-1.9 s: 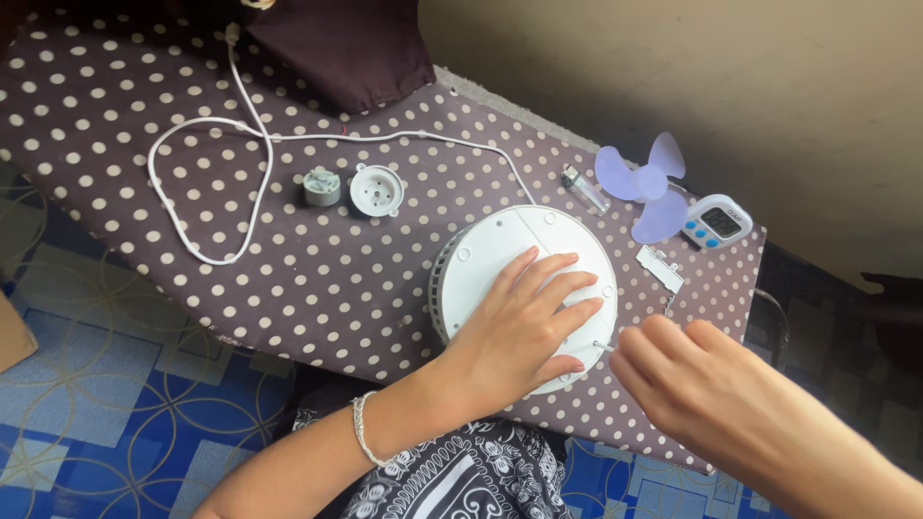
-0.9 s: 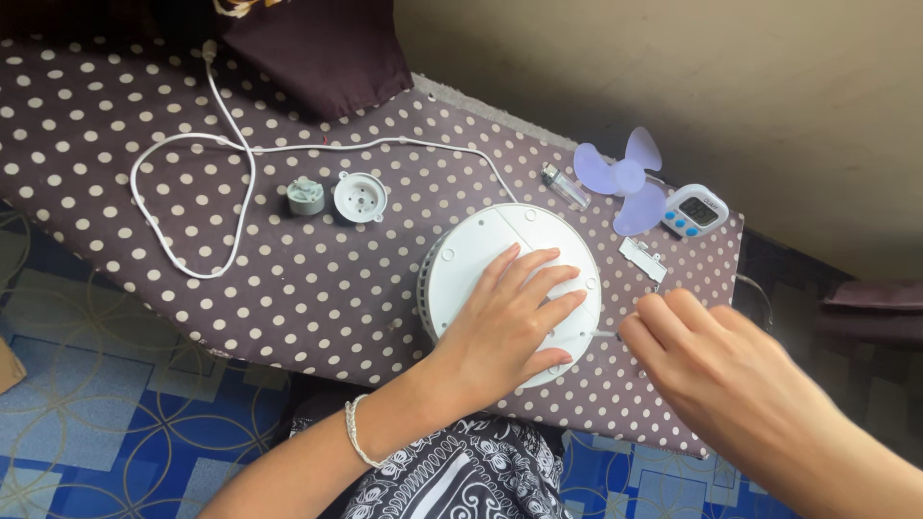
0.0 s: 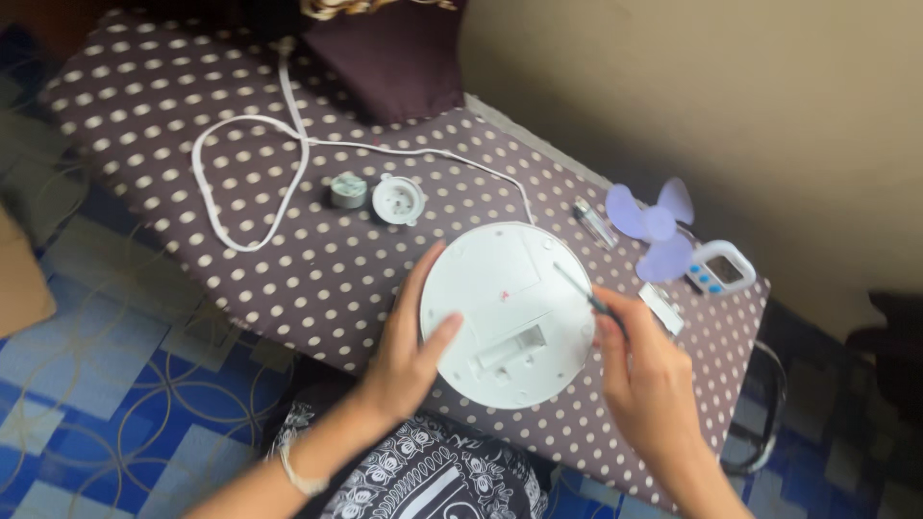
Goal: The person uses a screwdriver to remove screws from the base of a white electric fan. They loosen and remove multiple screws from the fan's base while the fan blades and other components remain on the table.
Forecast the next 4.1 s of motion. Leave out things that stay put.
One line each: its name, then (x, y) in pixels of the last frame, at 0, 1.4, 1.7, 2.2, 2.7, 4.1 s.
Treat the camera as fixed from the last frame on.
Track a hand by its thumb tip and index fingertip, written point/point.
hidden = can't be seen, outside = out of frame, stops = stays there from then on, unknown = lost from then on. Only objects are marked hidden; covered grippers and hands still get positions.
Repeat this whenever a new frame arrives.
white round fan body: (508, 314) (508, 289) (509, 290) (511, 291) (513, 309) (491, 297)
black-handled screwdriver: (598, 306) (513, 373) (505, 377) (520, 371) (540, 391) (589, 346)
left hand: (457, 314)/(436, 246) (456, 256)/(461, 208) (457, 255)/(461, 210) (439, 263)/(450, 223) (470, 328)/(437, 251) (414, 388)/(392, 318)
right hand: (608, 323)/(605, 298) (582, 412)/(541, 373) (560, 414)/(529, 376) (527, 380)/(558, 379) (608, 424)/(589, 401) (614, 375)/(626, 365)

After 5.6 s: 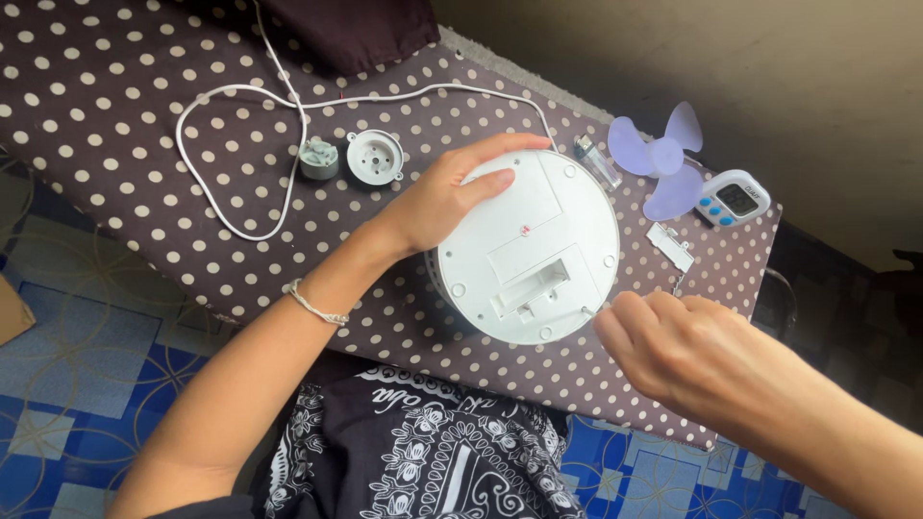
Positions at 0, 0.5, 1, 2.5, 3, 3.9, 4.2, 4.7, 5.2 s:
white round fan body: (526, 248) (519, 281) (551, 337) (517, 261) (512, 258) (555, 344) (532, 348) (495, 272) (502, 274)
black-handled screwdriver: (594, 313) (617, 303) (636, 274) (605, 302) (612, 298) (622, 265) (632, 290) (611, 286) (623, 305)
left hand: (511, 179)/(546, 147) (460, 242)/(472, 193) (496, 414)/(461, 341) (502, 164)/(535, 171) (492, 161)/(525, 165) (511, 405)/(464, 330) (451, 331)/(457, 279) (466, 181)/(501, 174) (466, 187)/(503, 180)
right hand: (674, 345)/(648, 328) (634, 330)/(659, 321) (627, 285)/(673, 293) (670, 327)/(651, 314) (617, 315)/(654, 319) (621, 274)/(664, 288) (701, 312)/(677, 288) (677, 316)/(662, 293) (681, 344)/(657, 297)

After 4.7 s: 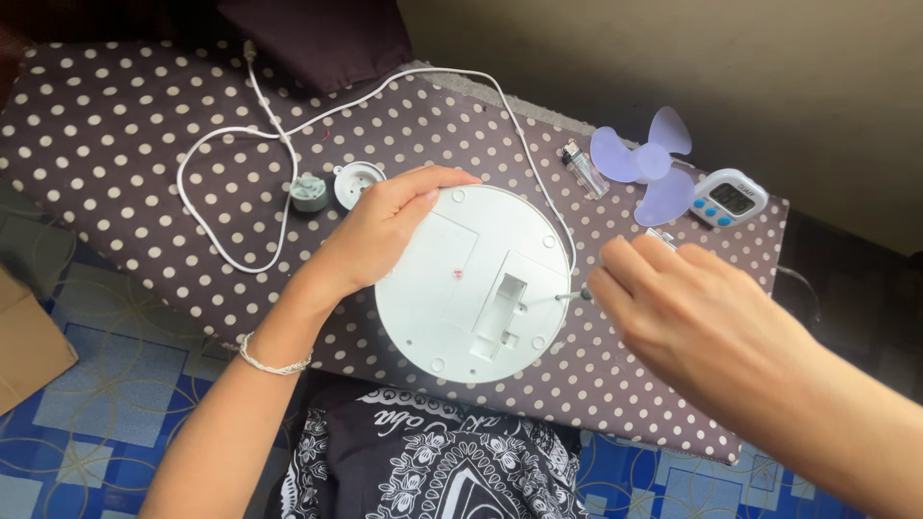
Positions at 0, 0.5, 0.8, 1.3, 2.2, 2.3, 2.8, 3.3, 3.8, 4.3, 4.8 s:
white round fan body: (472, 284) (475, 287) (474, 287) (472, 290) (472, 297) (470, 304) (502, 363) (554, 362) (498, 341) (466, 285) (463, 277)
black-handled screwdriver: (584, 294) (601, 313) (593, 321) (586, 325) (572, 309) (572, 307) (582, 300) (577, 284) (605, 285) (581, 288) (578, 291)
left hand: (437, 197)/(473, 188) (435, 203)/(474, 194) (434, 202)/(473, 193) (434, 202)/(473, 197) (423, 213)/(462, 206) (413, 225)/(449, 212) (444, 387)/(425, 329) (517, 451)/(467, 374) (414, 319)/(411, 283) (424, 191)/(446, 191) (422, 185)/(445, 189)
right hand: (652, 324)/(634, 300) (661, 351)/(635, 304) (655, 359)/(633, 317) (655, 372)/(644, 337) (637, 345)/(629, 341) (637, 342)/(628, 338) (626, 326)/(624, 320) (588, 306)/(613, 295) (632, 313)/(661, 312) (628, 317)/(625, 310) (636, 320)/(623, 304)

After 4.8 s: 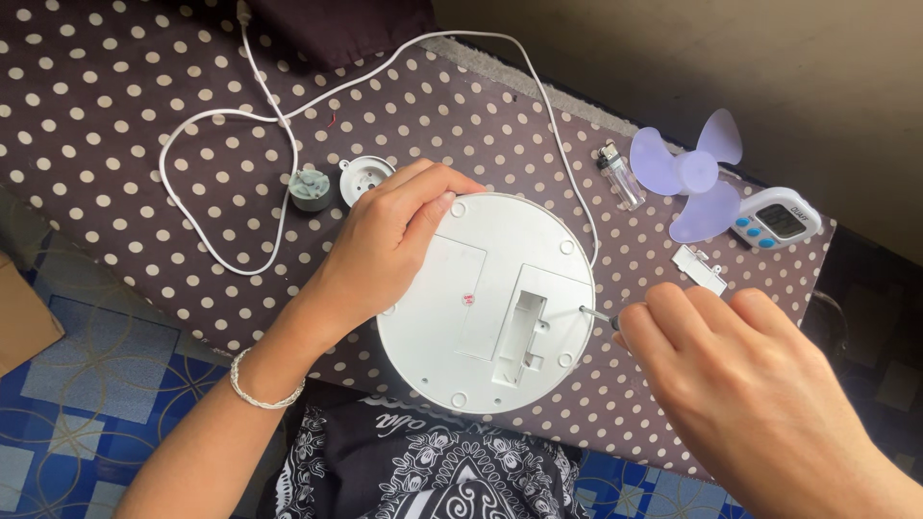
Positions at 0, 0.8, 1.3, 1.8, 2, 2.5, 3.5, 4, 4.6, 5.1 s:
white round fan body: (486, 303) (449, 314) (449, 317) (455, 331) (464, 355) (544, 392) (548, 429) (518, 373) (665, 407) (665, 407)
black-handled screwdriver: (613, 321) (597, 320) (590, 319) (588, 311) (602, 311) (611, 300) (692, 310) (582, 381) (636, 339) (627, 344)
left hand: (445, 195)/(470, 197) (444, 197)/(467, 196) (442, 196)/(467, 196) (443, 208)/(472, 206) (432, 249)/(456, 228) (513, 458)/(471, 374) (463, 343)/(483, 286) (480, 241)/(502, 241) (546, 352)/(593, 301) (499, 422)/(530, 366)
right hand: (678, 363)/(664, 343) (673, 369)/(636, 315) (663, 360)/(652, 339) (650, 356)/(648, 350) (655, 345)/(648, 338) (603, 315)/(650, 317) (710, 321)/(707, 300) (594, 391)/(575, 383) (629, 352)/(609, 357) (596, 344)/(608, 352)

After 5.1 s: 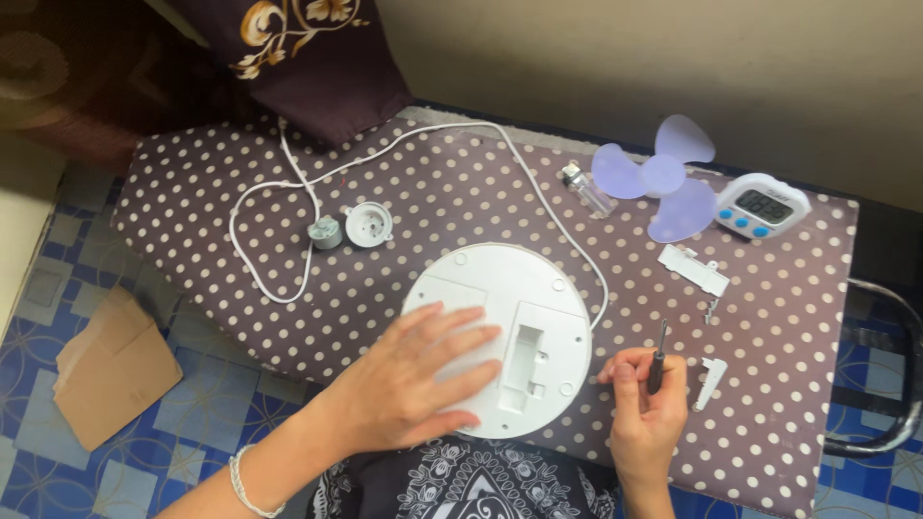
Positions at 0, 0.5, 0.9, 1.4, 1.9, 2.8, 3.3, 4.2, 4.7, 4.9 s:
white round fan body: (496, 340) (484, 341) (471, 333) (475, 331) (478, 336) (464, 336) (469, 333) (475, 333) (469, 328) (471, 326)
black-handled screwdriver: (656, 360) (629, 368) (562, 353) (569, 359) (568, 351) (583, 376) (585, 398) (578, 387) (604, 351) (623, 359)
left hand: (475, 422)/(491, 363) (454, 405)/(472, 345) (466, 422)/(487, 349) (470, 415)/(488, 346) (474, 416)/(489, 343) (431, 332)/(413, 265) (411, 325)/(415, 267) (407, 322)/(411, 267) (514, 396)/(505, 309) (514, 399)/(505, 305)
right hand: (620, 363)/(636, 371) (630, 378)/(615, 371) (573, 372)/(582, 353) (579, 371)/(598, 355) (587, 363)/(601, 352) (600, 381)/(598, 368) (606, 405)/(610, 394) (598, 391)/(603, 387) (614, 361)/(634, 351) (630, 366)/(655, 352)

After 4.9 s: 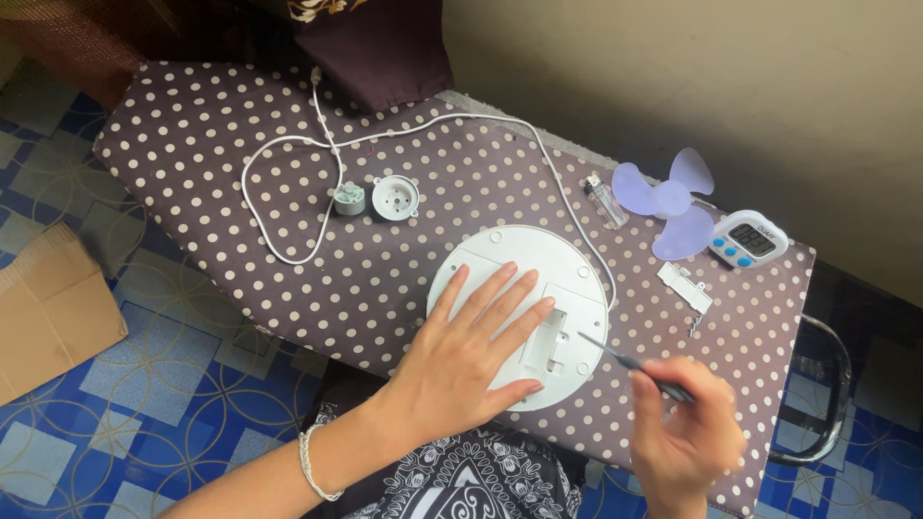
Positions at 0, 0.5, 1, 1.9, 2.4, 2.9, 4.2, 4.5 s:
black-handled screwdriver: (635, 366) (659, 366) (668, 395) (816, 353) (782, 328) (788, 330) (613, 362) (617, 357)
white rectangular cover plate: (685, 287) (685, 287) (685, 287) (685, 287) (683, 281) (704, 293) (566, 351) (560, 351)
left hand: (540, 393)/(547, 302) (535, 388)/(542, 301) (533, 382)/(543, 297) (608, 404)/(637, 317) (677, 337)/(706, 289) (661, 313)/(689, 279) (559, 360)/(584, 306) (546, 357)/(567, 289)
right hand: (639, 373)/(667, 362) (644, 358)/(669, 351) (673, 388)/(681, 378) (812, 335)/(798, 336) (777, 313)/(765, 309) (782, 313)/(763, 310) (544, 398)/(604, 309) (545, 396)/(595, 311)

